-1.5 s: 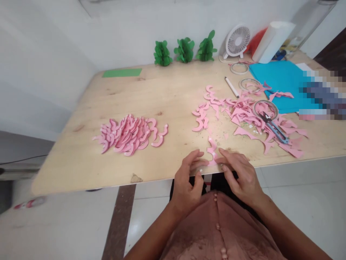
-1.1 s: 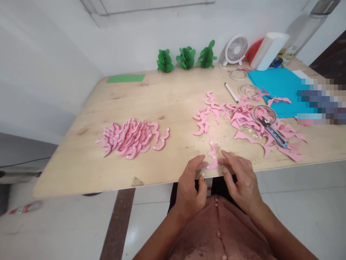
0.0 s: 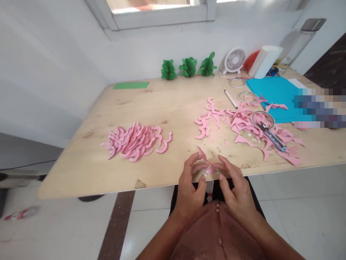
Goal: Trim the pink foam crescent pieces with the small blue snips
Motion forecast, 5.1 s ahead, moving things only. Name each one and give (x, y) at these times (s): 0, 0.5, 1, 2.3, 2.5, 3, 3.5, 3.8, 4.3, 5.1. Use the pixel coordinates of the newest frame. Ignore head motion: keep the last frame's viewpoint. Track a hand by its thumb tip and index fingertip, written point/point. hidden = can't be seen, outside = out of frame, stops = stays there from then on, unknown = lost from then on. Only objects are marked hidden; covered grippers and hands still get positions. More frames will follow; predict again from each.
pink foam double-crescent piece: (206, 163) (206, 163) (206, 164) (202, 170) (201, 172) (202, 169) (201, 163) (205, 164) stops
left hand: (202, 176)/(199, 156) (203, 172)/(195, 151) (202, 175)/(197, 154) (199, 173)/(193, 154) (195, 181)/(187, 163) (195, 176)/(190, 156) (195, 173)/(194, 154) (201, 176)/(199, 156) (203, 177)/(204, 157) (203, 176)/(206, 158)
right hand: (222, 177)/(220, 157) (221, 177)/(219, 158) (222, 173)/(218, 155) (212, 172)/(205, 154) (211, 171)/(206, 153) (212, 167)/(206, 148) (212, 168)/(206, 148) (214, 161)/(209, 141) (211, 156)/(205, 138) (214, 154)/(215, 157)

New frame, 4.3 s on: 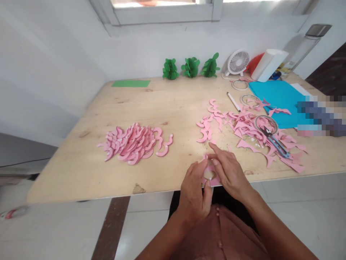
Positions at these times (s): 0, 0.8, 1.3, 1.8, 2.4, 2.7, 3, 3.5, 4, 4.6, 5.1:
left hand: (206, 184)/(208, 163) (206, 183)/(209, 165) (209, 185)/(211, 163) (209, 185)/(209, 162) (209, 186)/(211, 165) (208, 186)/(212, 166) (208, 186)/(211, 165) (208, 186)/(211, 164) (209, 187)/(210, 164) (209, 188)/(212, 166) (215, 193)/(222, 173)
right hand: (215, 162)/(209, 143) (217, 159)/(218, 162) (218, 164)/(219, 167) (217, 166)/(219, 169) (216, 169)/(218, 170) (215, 170)/(217, 172) (215, 171)/(218, 174) (221, 169)/(216, 169) (218, 171)/(216, 172) (220, 173)/(221, 177) (219, 162)/(220, 167)

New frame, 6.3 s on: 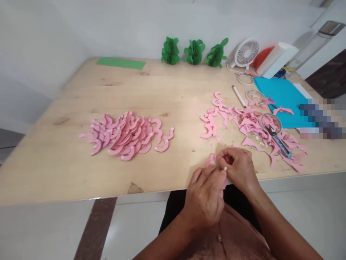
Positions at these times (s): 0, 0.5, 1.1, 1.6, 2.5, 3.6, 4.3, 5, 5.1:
left hand: (219, 192)/(227, 173) (218, 190)/(228, 175) (218, 190)/(227, 177) (217, 190)/(229, 177) (219, 191)/(228, 180) (217, 190)/(227, 181) (217, 191)/(226, 183) (217, 190)/(227, 177) (217, 189)/(226, 176)
right hand: (219, 156)/(220, 162) (218, 156)/(219, 160) (218, 155)/(219, 161) (217, 155)/(219, 161) (217, 155)/(218, 162) (226, 166)/(219, 157) (227, 167)/(217, 158) (228, 165)/(218, 156) (229, 165)/(218, 156)

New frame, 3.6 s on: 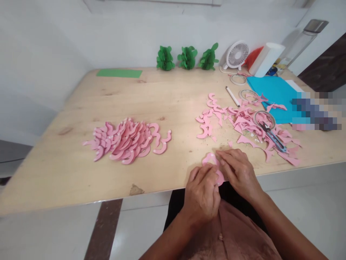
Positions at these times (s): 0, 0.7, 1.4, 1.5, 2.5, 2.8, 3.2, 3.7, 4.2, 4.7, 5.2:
pink foam double-crescent piece: (214, 164) (215, 164) (215, 164) (215, 164) (217, 168) (217, 168) (218, 169) (220, 170) (218, 164) (215, 161) (212, 160)
left hand: (214, 187)/(222, 177) (214, 187)/(222, 179) (214, 186)/(221, 173) (213, 186)/(221, 172) (213, 179)/(218, 173) (213, 180)/(218, 174) (213, 179)/(219, 174) (217, 188)/(222, 176) (227, 195)/(231, 179) (217, 190)/(221, 179) (213, 185)/(219, 177)
right hand: (221, 163)/(215, 156) (223, 164)/(213, 156) (224, 163)/(214, 155) (225, 162)/(214, 154) (222, 174)/(219, 174) (222, 172)/(220, 175) (222, 171)/(220, 175) (230, 165)/(228, 167) (232, 167)/(230, 169) (228, 167)/(226, 168) (221, 163)/(218, 166)

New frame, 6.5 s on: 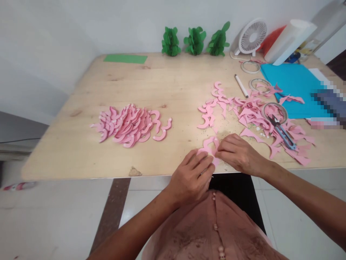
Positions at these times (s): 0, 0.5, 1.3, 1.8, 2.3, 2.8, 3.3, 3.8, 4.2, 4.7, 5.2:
left hand: (209, 177)/(216, 169) (209, 177)/(216, 169) (209, 176)/(216, 167) (209, 177)/(217, 167) (209, 177)/(217, 168) (210, 177)/(217, 168) (209, 177)/(217, 169) (200, 173)/(207, 162) (211, 179)/(215, 161) (223, 190)/(225, 167) (217, 190)/(223, 168)
right hand: (220, 157)/(215, 160) (221, 158)/(217, 160) (224, 150)/(218, 150) (218, 159)/(222, 160) (218, 155)/(221, 158) (217, 154)/(219, 157) (225, 158)/(220, 158) (223, 165)/(215, 157) (221, 167)/(213, 160) (227, 168)/(220, 164) (221, 160)/(212, 149)

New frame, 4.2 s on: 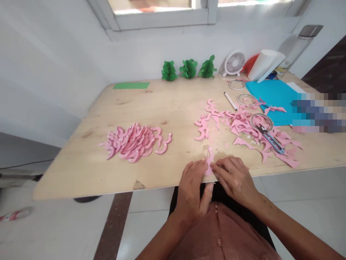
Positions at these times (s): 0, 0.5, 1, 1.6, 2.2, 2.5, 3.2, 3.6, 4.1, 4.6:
pink foam double-crescent piece: (209, 161) (210, 160) (210, 163) (209, 164) (182, 158) (166, 149) (161, 142) stops
left hand: (208, 185)/(210, 167) (220, 195)/(219, 172) (215, 196)/(218, 173) (206, 198)/(210, 179) (183, 196)/(181, 177) (176, 195)/(171, 175) (177, 170)/(185, 164) (194, 172)/(194, 174) (207, 174)/(205, 178) (208, 177)/(207, 184)
right hand: (217, 173)/(210, 168) (222, 174)/(216, 171) (217, 167)/(209, 158) (215, 169)/(207, 161) (185, 169)/(179, 156) (170, 155)/(165, 144) (196, 160)/(188, 159) (205, 170)/(199, 171) (211, 176)/(203, 176) (212, 177)/(207, 179)

